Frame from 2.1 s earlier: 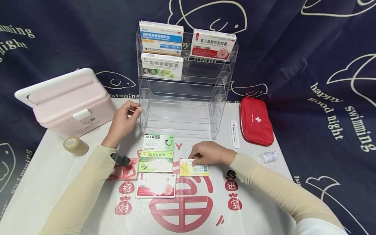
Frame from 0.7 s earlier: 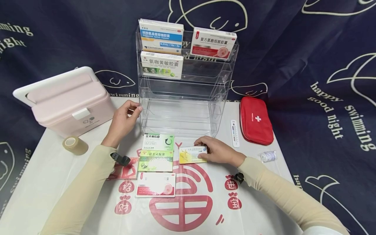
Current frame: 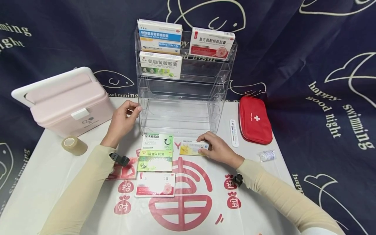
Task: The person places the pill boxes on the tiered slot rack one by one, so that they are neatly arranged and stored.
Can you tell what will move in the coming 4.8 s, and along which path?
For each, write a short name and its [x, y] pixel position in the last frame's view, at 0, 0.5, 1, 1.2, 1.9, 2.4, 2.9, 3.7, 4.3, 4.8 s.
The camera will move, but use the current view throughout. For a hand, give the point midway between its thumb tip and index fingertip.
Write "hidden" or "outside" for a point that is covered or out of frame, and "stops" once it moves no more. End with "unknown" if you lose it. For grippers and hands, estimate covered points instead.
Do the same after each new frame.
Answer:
small yellow and white pill box: [194, 148] [194, 148] [194, 145] [195, 144] [195, 143] [196, 133] [203, 96] [209, 56] [209, 67] [208, 71]
right hand: [202, 147] [202, 148] [203, 147] [203, 146] [204, 145] [206, 133] [216, 96] [220, 54] [221, 63] [220, 65]

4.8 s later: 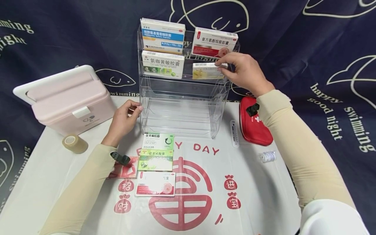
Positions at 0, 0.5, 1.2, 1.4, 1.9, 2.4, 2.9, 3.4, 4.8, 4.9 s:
white and green pill box with ring logo: [159, 142] [159, 142] [159, 142] [159, 142] [159, 142] [159, 142] [159, 142] [159, 142] [167, 142] [168, 142]
right hand: [222, 66] [223, 68] [227, 67] [227, 68] [226, 67] [226, 77] [210, 94] [195, 126] [189, 145] [189, 145]

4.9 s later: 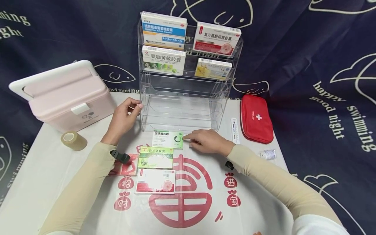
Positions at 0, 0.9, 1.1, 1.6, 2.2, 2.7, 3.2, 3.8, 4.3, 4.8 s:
white and green pill box with ring logo: [168, 140] [176, 141] [179, 142] [180, 142] [181, 142] [187, 144] [186, 144] [187, 143] stops
right hand: [190, 143] [191, 146] [194, 147] [197, 140] [197, 142] [203, 145] [201, 143] [201, 145] [203, 142] [202, 141]

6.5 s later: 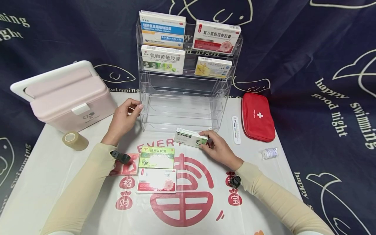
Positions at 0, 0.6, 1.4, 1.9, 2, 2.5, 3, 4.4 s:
white and green pill box with ring logo: [191, 138] [191, 138] [177, 108] [161, 75] [160, 73] [161, 73] [160, 81] [161, 85]
right hand: [203, 141] [203, 140] [192, 108] [177, 75] [176, 73] [175, 72] [173, 78] [175, 82]

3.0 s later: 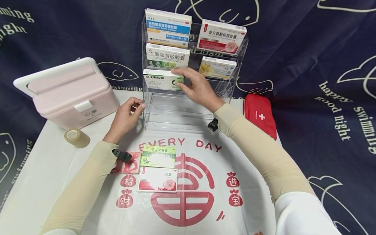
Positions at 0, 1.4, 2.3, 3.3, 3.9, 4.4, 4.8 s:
lime green pill box: [158, 157] [158, 157] [158, 157] [164, 156] [168, 154] [169, 150] [170, 147]
right hand: [177, 77] [179, 81] [180, 132] [174, 152] [180, 150] [182, 147] [182, 145]

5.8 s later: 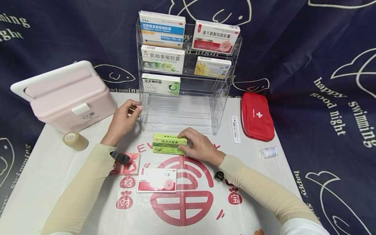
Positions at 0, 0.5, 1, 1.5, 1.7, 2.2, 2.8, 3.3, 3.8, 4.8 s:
lime green pill box: [170, 144] [170, 143] [170, 143] [171, 141] [171, 141] [171, 142] [176, 130] [200, 95] [211, 78] [208, 83]
right hand: [181, 144] [181, 143] [181, 144] [182, 142] [182, 142] [181, 143] [188, 129] [214, 94] [226, 76] [222, 80]

